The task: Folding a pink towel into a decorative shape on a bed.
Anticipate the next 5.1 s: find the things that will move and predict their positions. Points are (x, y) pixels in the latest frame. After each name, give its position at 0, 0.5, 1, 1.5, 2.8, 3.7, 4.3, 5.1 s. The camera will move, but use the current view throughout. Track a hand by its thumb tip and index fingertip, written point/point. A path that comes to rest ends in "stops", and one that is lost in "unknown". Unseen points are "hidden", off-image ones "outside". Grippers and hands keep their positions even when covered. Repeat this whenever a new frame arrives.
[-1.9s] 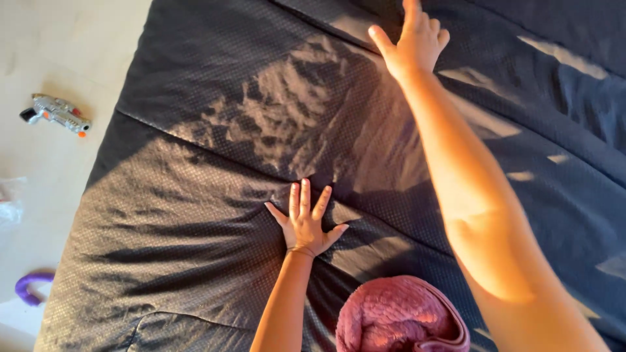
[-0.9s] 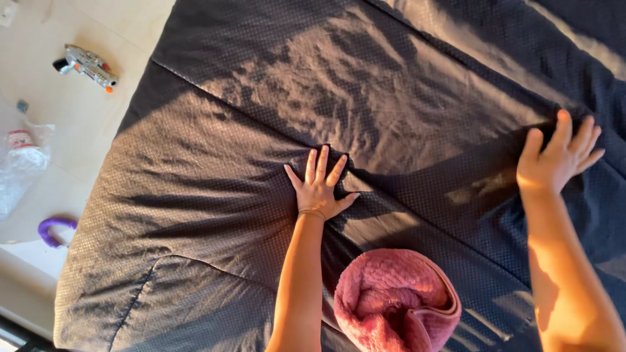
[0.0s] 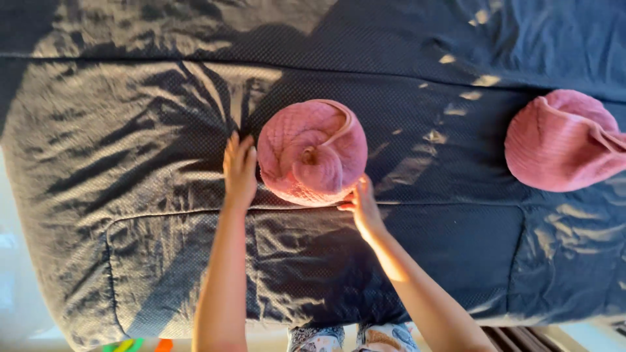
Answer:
rolled pink towel: (312, 153) (316, 140) (323, 148) stops
rolled pink towel: (564, 140) (564, 140) (564, 140) (554, 162) (595, 140) (566, 134) (546, 133) (552, 137)
left hand: (257, 151)/(248, 134) (281, 168)/(279, 160) (281, 202)/(282, 193) (496, 185)/(491, 181) (588, 130)/(587, 132) (542, 153)/(533, 149) (531, 150)/(517, 139) (527, 157)/(513, 150)
right hand: (361, 180)/(361, 169) (367, 155)/(360, 145) (464, 228)/(450, 220) (592, 180)/(581, 173) (619, 144)/(610, 131) (605, 148)/(596, 136) (564, 153)/(578, 136) (585, 147)/(610, 129)

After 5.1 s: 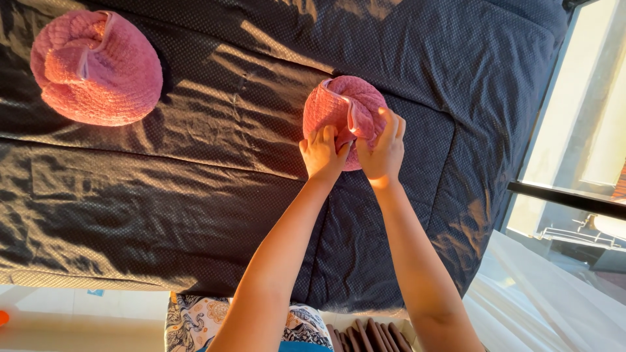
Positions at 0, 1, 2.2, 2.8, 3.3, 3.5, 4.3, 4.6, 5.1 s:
rolled pink towel: (96, 68) (96, 68) (96, 68) (174, 94) (231, 96) (231, 95) (220, 91) (219, 88) (218, 84)
rolled pink towel: (347, 120) (348, 124) (361, 140) (340, 132) (326, 112) (326, 114) (325, 112) (325, 109) (321, 104)
left hand: (349, 144)/(335, 134) (357, 133)/(348, 123) (147, 168)/(157, 169) (192, 133)/(194, 123) (247, 137)/(249, 127) (248, 134)/(248, 124) (215, 113)/(189, 97) (241, 88)/(227, 94) (250, 92)/(232, 82)
right hand: (365, 131)/(377, 115) (355, 137)/(361, 121) (398, 145)/(377, 135) (364, 154)/(360, 137) (348, 138)/(344, 115) (349, 136)/(344, 116) (351, 111)/(355, 101) (333, 97)/(341, 109) (322, 99)/(336, 99)

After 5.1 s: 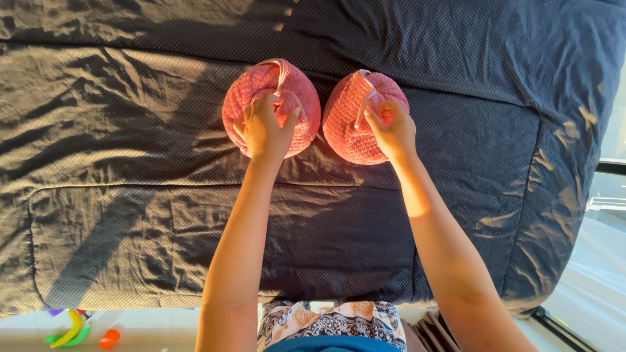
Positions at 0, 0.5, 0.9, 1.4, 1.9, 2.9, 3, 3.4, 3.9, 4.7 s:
rolled pink towel: (365, 116) (361, 119) (355, 118) (354, 118) (355, 117) (370, 122) (370, 122) (365, 121) (383, 112) (375, 112)
left hand: (299, 113)/(280, 105) (348, 145)/(340, 134) (359, 131)/(350, 119) (347, 135)/(340, 126) (331, 146)/(323, 141) (281, 140)/(273, 129) (283, 144)/(273, 129) (356, 155)/(347, 138) (374, 127)/(368, 117) (382, 118)/(375, 110)
right hand: (368, 112)/(381, 110) (379, 134)/(390, 112) (369, 131)/(373, 120) (370, 133)/(370, 126) (361, 142)/(368, 126) (320, 123)/(316, 124) (327, 137)/(326, 130) (390, 139)/(406, 123) (401, 119)/(401, 108) (392, 119)/(394, 106)

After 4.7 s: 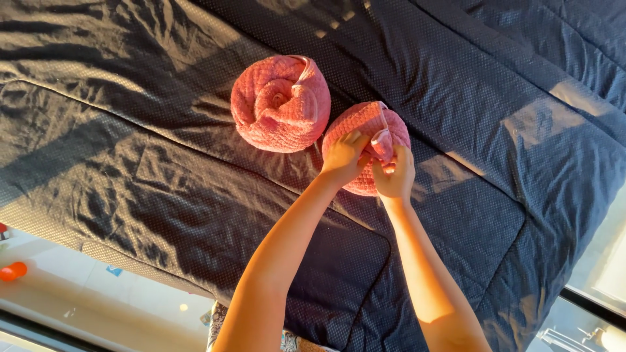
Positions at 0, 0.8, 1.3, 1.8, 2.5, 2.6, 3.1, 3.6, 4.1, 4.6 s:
left hand: (371, 155)/(367, 146) (365, 163)/(369, 151) (392, 140)/(375, 152) (386, 143)/(377, 150) (384, 138)/(370, 145) (383, 137)/(377, 145) (333, 159)/(333, 160) (258, 153)/(262, 150) (299, 175)/(292, 161) (291, 201)/(273, 189)
right hand: (379, 159)/(385, 148) (379, 167)/(377, 160) (369, 182)/(378, 170) (382, 163)/(374, 160) (380, 159)/(375, 157) (379, 160)/(376, 158) (383, 187)/(359, 189) (398, 179)/(377, 175) (401, 121)/(394, 109) (379, 35)/(398, 8)

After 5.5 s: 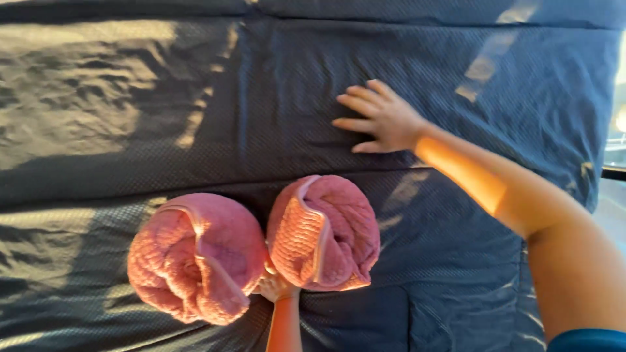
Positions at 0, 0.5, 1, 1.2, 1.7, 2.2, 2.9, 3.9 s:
left hand: (301, 251)/(270, 245) (289, 232)/(256, 228) (302, 273)/(262, 267) (371, 327)/(344, 302) outside/(517, 332) outside/(401, 341) outside outside
right hand: (354, 136)/(338, 106) (432, 144)/(438, 118) (478, 253)/(485, 226) (562, 264)/(574, 239) outside (467, 333)/(487, 308) outside outside

